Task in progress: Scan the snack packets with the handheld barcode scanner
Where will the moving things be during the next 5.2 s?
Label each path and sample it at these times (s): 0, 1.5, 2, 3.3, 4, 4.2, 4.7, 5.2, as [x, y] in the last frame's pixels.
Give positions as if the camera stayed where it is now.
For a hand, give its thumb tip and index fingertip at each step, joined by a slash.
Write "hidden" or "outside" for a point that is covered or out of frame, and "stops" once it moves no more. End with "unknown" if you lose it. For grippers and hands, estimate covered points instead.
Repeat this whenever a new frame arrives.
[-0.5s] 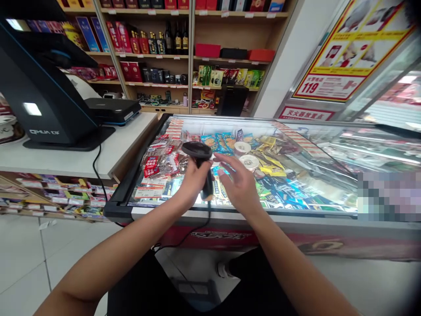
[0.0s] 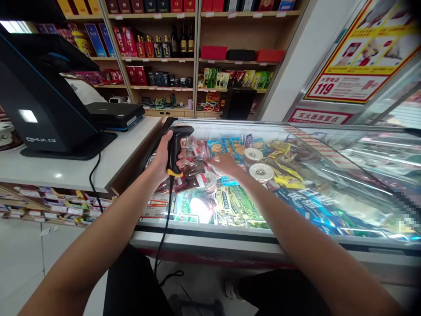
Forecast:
black and yellow barcode scanner: [176, 147] [207, 159] [206, 162] [198, 153] [210, 163] [210, 163] [208, 162] [199, 155]
clear snack packet with red label: [205, 173] [238, 152] [238, 150] [273, 167] stops
clear snack packet with red label: hidden hidden hidden [206, 162] [233, 156] [232, 156] [233, 155] [255, 165]
left hand: [173, 124]/[181, 145] [203, 154]/[201, 169] [205, 156]/[202, 173] [195, 143]/[195, 159] [208, 159]/[201, 174] [208, 159]/[201, 174] [208, 158]/[201, 170] [195, 142]/[198, 158]
right hand: [202, 157]/[211, 163] [243, 132]/[245, 142] [244, 133]/[245, 142] [213, 161]/[213, 160] [235, 140]/[233, 140] [235, 140]/[233, 140] [236, 139]/[234, 139] [254, 147]/[260, 135]

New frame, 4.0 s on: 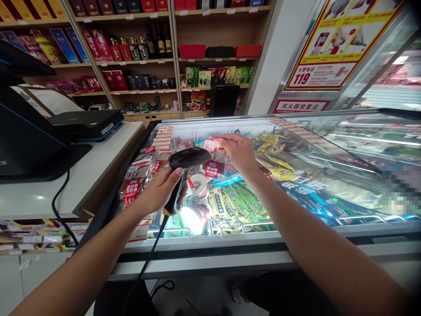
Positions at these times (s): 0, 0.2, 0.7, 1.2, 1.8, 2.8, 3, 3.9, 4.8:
black and yellow barcode scanner: [181, 175] [181, 174] [179, 173] [165, 165] [164, 163] [166, 164] [163, 164] [179, 185] [164, 162]
clear snack packet with red label: [216, 159] [214, 159] [216, 158] [243, 164] [240, 175] stops
clear snack packet with red label: hidden hidden hidden [179, 187] [180, 184] [184, 191] [179, 188] [210, 186] [233, 177]
left hand: [186, 166]/[182, 184] [185, 166]/[183, 184] [186, 166]/[182, 179] [166, 148]/[177, 165] [165, 145]/[173, 167] [161, 143]/[177, 163] [155, 140]/[176, 161] [189, 175]/[177, 200] [159, 147]/[173, 167]
right hand: [218, 140]/[217, 139] [218, 139]/[216, 139] [219, 138]/[217, 138] [240, 144]/[245, 131] [176, 195]/[185, 166] [187, 203]/[178, 186] [192, 190]/[183, 193] [207, 158]/[211, 163] [227, 154]/[233, 155]

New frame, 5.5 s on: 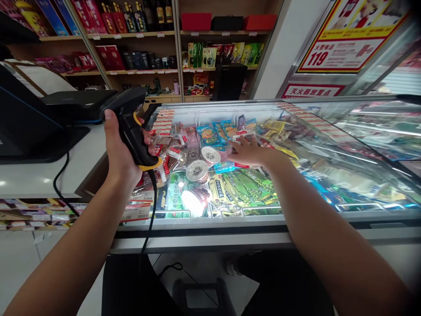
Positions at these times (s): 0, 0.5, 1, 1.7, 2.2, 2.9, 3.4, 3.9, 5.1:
black and yellow barcode scanner: [132, 127] [136, 131] [148, 134] [176, 159] [176, 159] [145, 136] [133, 124] [139, 125] [174, 152]
clear snack packet with red label: [170, 160] [169, 158] [186, 159] [235, 140] [233, 147] [231, 149] [243, 159] stops
clear snack packet with red label: hidden hidden hidden hidden hidden hidden [160, 172] [162, 171] [205, 147]
left hand: [102, 108]/[144, 123] [110, 106]/[145, 126] [134, 108]/[158, 133] [171, 137]/[191, 160] [175, 140]/[189, 160] [133, 108]/[165, 134] [105, 98]/[153, 113] [112, 100]/[154, 114] [182, 139]/[176, 158]
right hand: [226, 157]/[229, 141] [174, 158]/[180, 152] [197, 138]/[197, 141] [214, 115]/[213, 129] unknown

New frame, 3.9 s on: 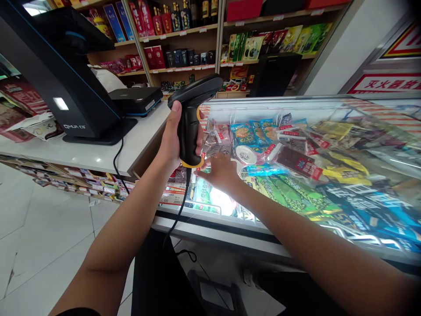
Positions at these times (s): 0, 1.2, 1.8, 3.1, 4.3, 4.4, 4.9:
black and yellow barcode scanner: [189, 118] [219, 147] [211, 141] [174, 119] [185, 120] [195, 126] [206, 135]
clear snack packet with red label: [203, 164] [249, 146] [262, 148] [279, 149] [279, 149] [279, 149] hidden
clear snack packet with red label: hidden hidden hidden [197, 157] [224, 149] [228, 134] [243, 127]
left hand: [174, 94]/[202, 109] [230, 134]/[217, 153] [219, 123]/[217, 144] [158, 93]/[182, 113] [170, 94]/[194, 120] [184, 98]/[203, 126] [208, 109]/[214, 139]
right hand: [194, 172]/[202, 170] [258, 122]/[254, 122] [266, 120]/[266, 121] [198, 157]/[204, 158] [219, 146]/[226, 149] [230, 131]/[239, 138] [246, 122]/[259, 131]

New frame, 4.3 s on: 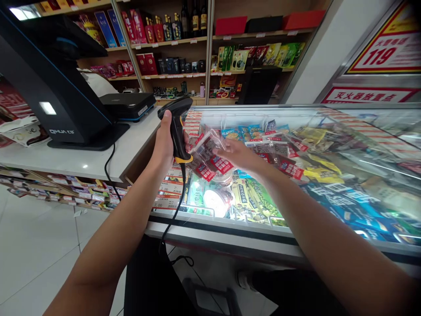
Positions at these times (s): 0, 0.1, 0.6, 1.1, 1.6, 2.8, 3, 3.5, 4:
black and yellow barcode scanner: [178, 126] [188, 132] [198, 140] [197, 141] [193, 139] [194, 142] [195, 143] [190, 138] [175, 128]
clear snack packet with red label: [216, 153] [219, 139] [232, 132] [235, 130] [243, 130] hidden hidden hidden hidden
clear snack packet with red label: [203, 168] [203, 168] [203, 168] [203, 168] [203, 168] [234, 139] [236, 138] [241, 139] [255, 149]
left hand: [164, 103]/[187, 126] [177, 106]/[195, 132] [199, 116]/[206, 144] [197, 114]/[203, 145] [190, 111]/[200, 138] [192, 114]/[203, 141] [195, 116]/[204, 144] [186, 110]/[201, 136] [156, 104]/[185, 125]
right hand: [211, 151]/[218, 153] [220, 136]/[229, 143] [235, 128]/[246, 137] [236, 126]/[245, 135] [247, 126]/[259, 125] [239, 125]/[242, 138] [241, 125]/[243, 137] [247, 125]/[253, 122] [195, 165]/[194, 153]

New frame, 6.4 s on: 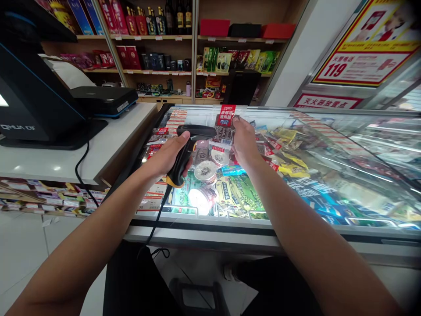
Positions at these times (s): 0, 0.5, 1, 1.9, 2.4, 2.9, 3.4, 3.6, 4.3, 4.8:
black and yellow barcode scanner: [185, 151] [193, 157] [178, 143] [156, 127] [155, 126] [154, 125] [168, 130] [186, 141] [176, 137] [162, 129]
clear snack packet with red label: [226, 126] hidden hidden [231, 140] [231, 140] [231, 140] hidden hidden hidden hidden
clear snack packet with red label: hidden hidden hidden [179, 139] [179, 139] [194, 140] [214, 141] [224, 140] [243, 140] [237, 149]
left hand: [194, 127]/[192, 154] [202, 138]/[194, 168] [183, 119]/[184, 147] [150, 106]/[160, 130] [149, 105]/[160, 129] [147, 103]/[160, 128] [167, 110]/[175, 137] [192, 128]/[187, 149] [172, 113]/[182, 139] [152, 104]/[168, 128]

